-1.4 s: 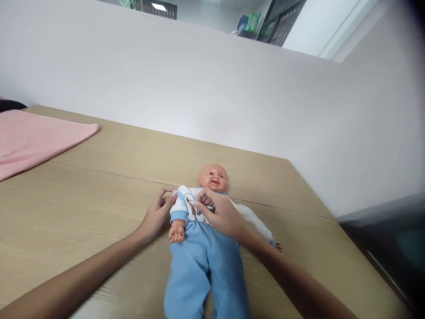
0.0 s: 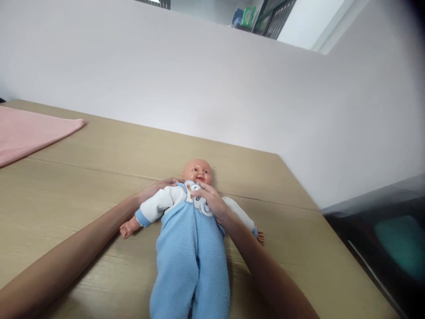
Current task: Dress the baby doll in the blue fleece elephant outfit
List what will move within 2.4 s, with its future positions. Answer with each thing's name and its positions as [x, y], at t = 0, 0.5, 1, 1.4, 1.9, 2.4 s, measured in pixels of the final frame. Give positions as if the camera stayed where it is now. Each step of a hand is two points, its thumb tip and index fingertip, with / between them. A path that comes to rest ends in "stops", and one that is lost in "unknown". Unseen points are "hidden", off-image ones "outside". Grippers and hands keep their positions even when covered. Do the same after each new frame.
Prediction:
right hand: [189, 193]/[188, 188] [195, 200]/[193, 195] [208, 201]/[217, 208] [219, 205]/[220, 206] [252, 238]/[251, 227] [231, 213]/[236, 201]

